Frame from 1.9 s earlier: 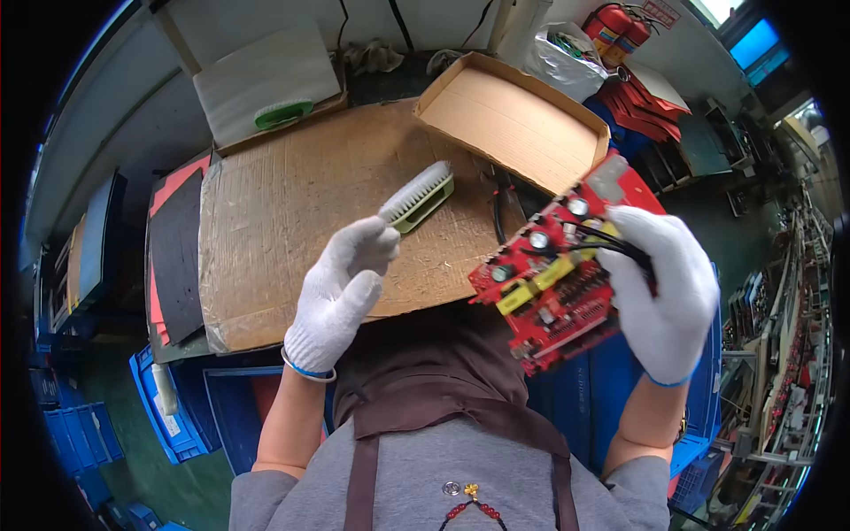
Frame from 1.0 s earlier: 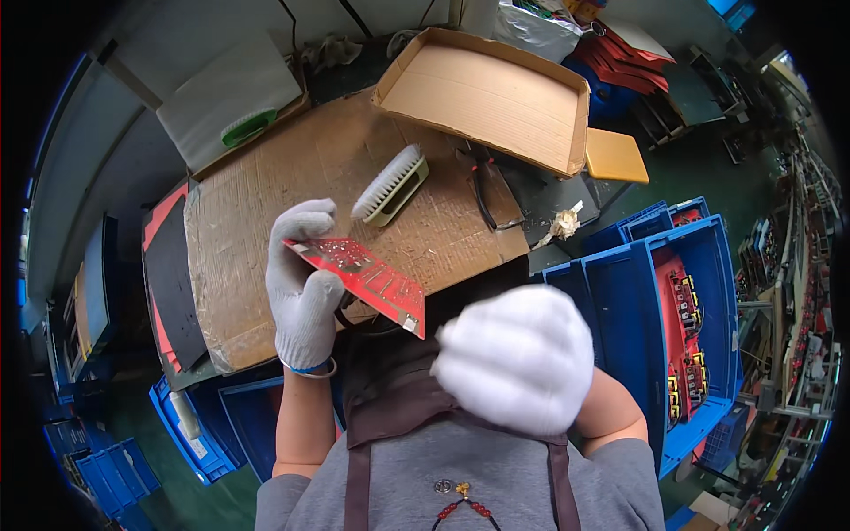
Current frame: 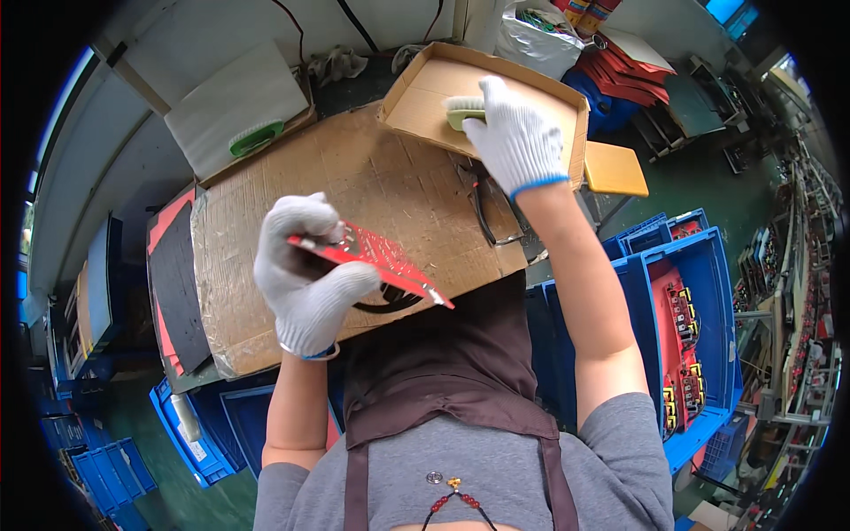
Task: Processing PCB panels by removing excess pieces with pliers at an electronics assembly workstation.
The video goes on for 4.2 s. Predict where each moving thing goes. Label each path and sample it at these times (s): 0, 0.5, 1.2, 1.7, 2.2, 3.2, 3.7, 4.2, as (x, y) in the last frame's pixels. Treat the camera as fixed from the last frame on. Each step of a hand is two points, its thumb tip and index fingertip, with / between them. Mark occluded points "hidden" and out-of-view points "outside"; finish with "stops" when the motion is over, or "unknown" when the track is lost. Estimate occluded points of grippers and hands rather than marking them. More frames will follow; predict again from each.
red circuit board: (372, 263) (454, 226) (415, 226) (406, 210) (412, 214) (357, 236) (370, 245) (384, 248)
black and orange cutting pliers: (486, 199) (486, 199) (516, 226) (474, 230) (465, 229) (583, 278) (579, 276) (586, 267)
left hand: (376, 266)/(324, 221) (482, 242)/(449, 187) (423, 209)/(397, 149) (426, 223)/(402, 156) (432, 236)/(409, 158) (349, 235)/(308, 156) (368, 243)/(323, 161) (389, 240)/(343, 157)
right hand: (465, 120)/(479, 102) (477, 220)/(522, 170) (520, 254)/(498, 243) (488, 268)/(486, 203) (482, 257)/(478, 212) (573, 309)/(578, 284) (582, 307)/(592, 277) (585, 293)/(597, 267)

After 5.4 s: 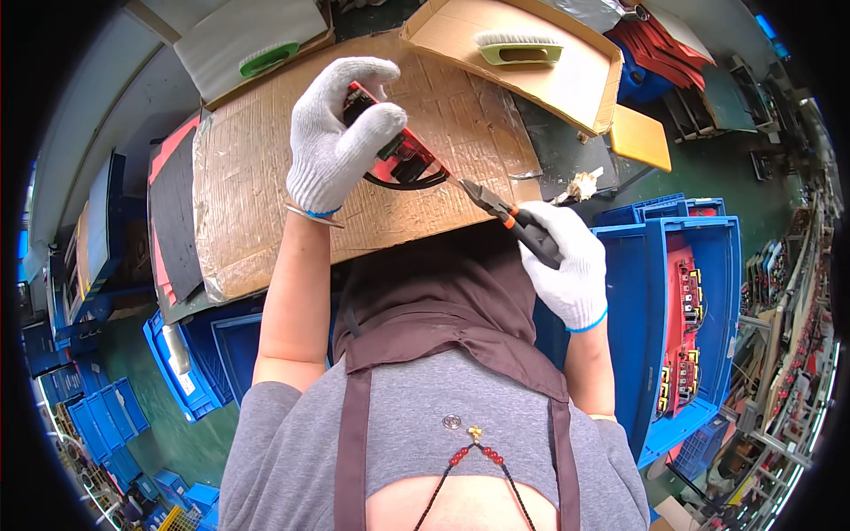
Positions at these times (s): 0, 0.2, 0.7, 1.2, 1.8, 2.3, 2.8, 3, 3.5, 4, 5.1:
red circuit board: (401, 146) (392, 156) (317, 158) (318, 169) (404, 166) (406, 171) stops
black and orange cutting pliers: (511, 219) (501, 216) (630, 231) (596, 232) (598, 223) (509, 198) (471, 157) (471, 154) (475, 152) stops
left hand: (392, 111)/(388, 75) (381, 111)/(388, 90) (233, 120)/(246, 100) (240, 172)/(257, 151) (329, 147)/(348, 133) (334, 159)/(351, 140) (337, 162)/(355, 143) stops
right hand: (526, 239)/(524, 208) (503, 245)/(496, 223) (615, 255)/(633, 241) (589, 263)/(611, 232) (585, 254)/(610, 227) (508, 230)/(527, 187) (488, 188)/(488, 142) (491, 181)/(484, 134) (497, 178)/(486, 134) (502, 169)/(485, 132) (503, 167)/(486, 134)

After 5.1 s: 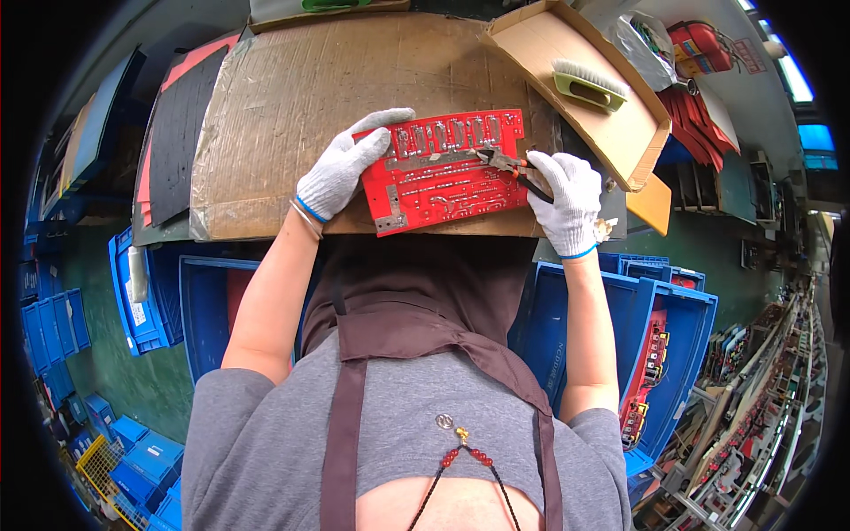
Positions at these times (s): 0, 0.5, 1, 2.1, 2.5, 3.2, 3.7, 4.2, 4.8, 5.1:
black and orange cutting pliers: (517, 167) (566, 200) (607, 274) (478, 180) (456, 186) (480, 172) (486, 170) (486, 159) (488, 154) (488, 152)
right hand: (530, 191)/(529, 156) (562, 211)/(581, 193) (594, 290)/(614, 274) (498, 212)/(495, 163) (478, 216)/(472, 170) (503, 204)/(494, 160) (505, 200)/(497, 158) (514, 182)/(495, 142) (514, 164)/(493, 135) (516, 163)/(493, 131)

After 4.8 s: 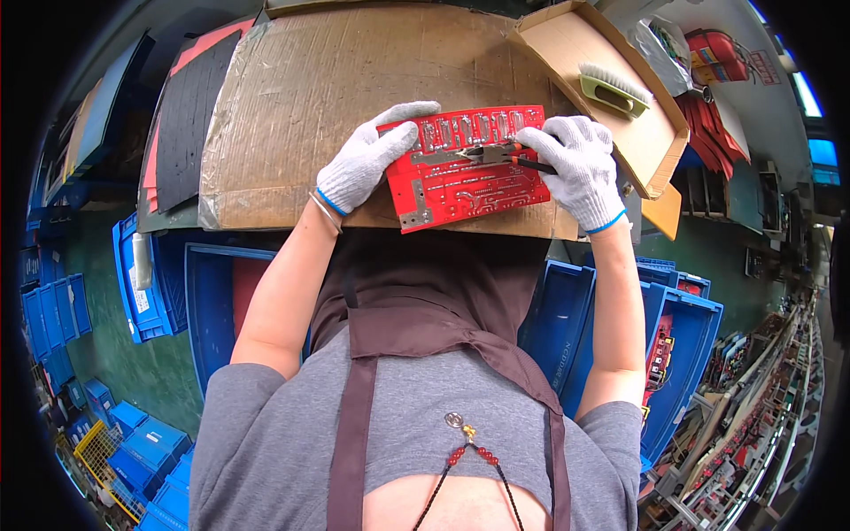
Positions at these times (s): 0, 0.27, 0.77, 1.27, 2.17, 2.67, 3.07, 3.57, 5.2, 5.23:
black and orange cutting pliers: (511, 154) (512, 151) (506, 155) (506, 147) (513, 143) (536, 151) (632, 290) (617, 274) (457, 129) (455, 125)
left hand: (414, 129)/(431, 114) (414, 129)/(431, 115) (414, 132)/(432, 115) (417, 134)/(432, 116) (416, 134)/(433, 115) (417, 133)/(434, 116) (399, 123)/(416, 110) (399, 120)/(414, 104) (373, 110)/(434, 117) (373, 110)/(434, 117)
right hand: (537, 165)/(518, 136) (539, 164)/(519, 131) (533, 171)/(517, 131) (540, 145)/(512, 120) (540, 134)/(514, 117) (570, 151)/(547, 126) (628, 307)/(640, 285) (611, 294)/(627, 275) (487, 138)/(461, 95) (488, 133)/(459, 93)

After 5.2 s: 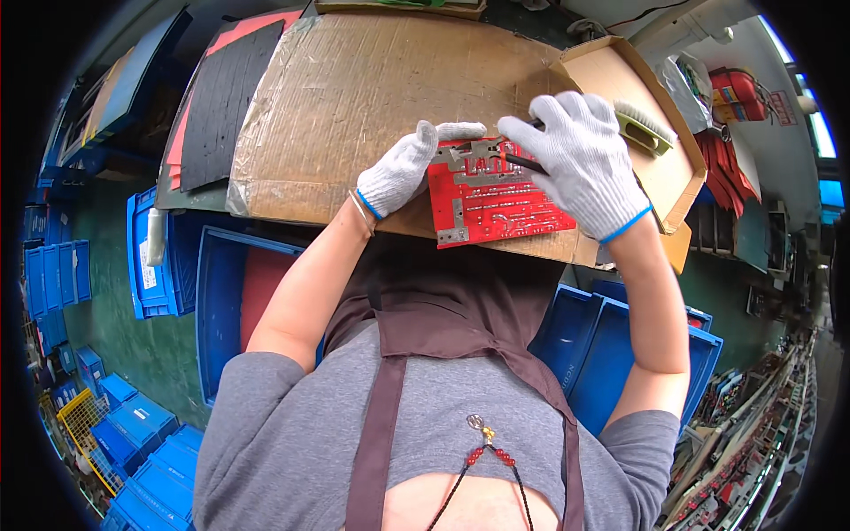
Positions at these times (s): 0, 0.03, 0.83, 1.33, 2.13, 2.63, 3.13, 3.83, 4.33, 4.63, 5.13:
black and orange cutting pliers: (499, 151) (498, 147) (507, 150) (506, 147) (525, 179) (633, 322) (623, 303) (628, 294) (575, 259) stops
right hand: (525, 164)/(509, 120) (527, 159)/(506, 118) (531, 157)/(514, 129) (532, 166)/(511, 126) (545, 202)/(539, 166) (619, 327)/(638, 319) (612, 318)/(634, 306) (605, 302)/(629, 291) (565, 281)/(594, 254) (567, 281)/(591, 256) (575, 282)/(595, 258)

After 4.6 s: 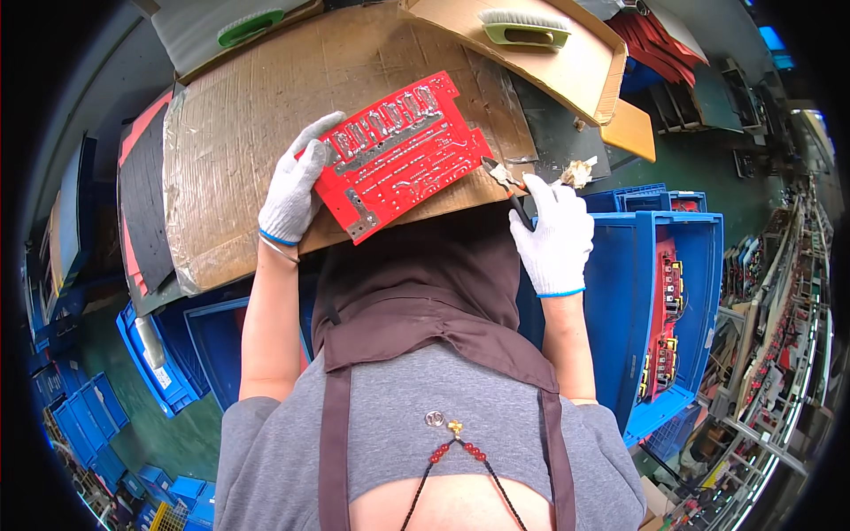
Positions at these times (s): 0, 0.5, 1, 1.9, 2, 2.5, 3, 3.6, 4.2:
black and orange cutting pliers: (514, 191) (518, 191) (522, 176) (518, 185) (518, 188) (544, 185) (489, 130) (494, 186) (502, 206)
right hand: (516, 216)/(529, 181) (524, 214)/(533, 180) (539, 197)/(538, 176) (525, 208)/(530, 176) (521, 209)/(527, 181) (535, 201)/(553, 175) (484, 155)/(491, 124) (478, 212)/(492, 167) (499, 225)/(507, 186)

